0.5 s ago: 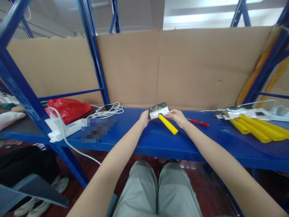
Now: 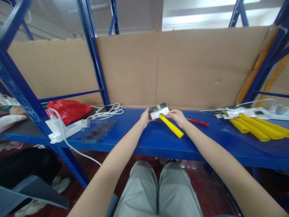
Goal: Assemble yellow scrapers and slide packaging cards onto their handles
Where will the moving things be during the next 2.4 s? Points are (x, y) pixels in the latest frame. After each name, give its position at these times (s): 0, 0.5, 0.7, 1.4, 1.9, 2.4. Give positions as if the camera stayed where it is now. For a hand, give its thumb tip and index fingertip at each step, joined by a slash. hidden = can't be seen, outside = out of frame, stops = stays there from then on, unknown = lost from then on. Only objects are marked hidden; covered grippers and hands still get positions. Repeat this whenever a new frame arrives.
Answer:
left hand: (148, 107)/(154, 110) (157, 114)/(156, 111) (156, 113)/(156, 110) (154, 112)/(152, 111) (153, 115)/(150, 110) (155, 117)/(151, 110)
right hand: (167, 113)/(169, 112) (169, 112)/(170, 111) (169, 112)/(170, 111) (167, 112)/(169, 112) (167, 113)/(167, 111) (162, 121)/(162, 116)

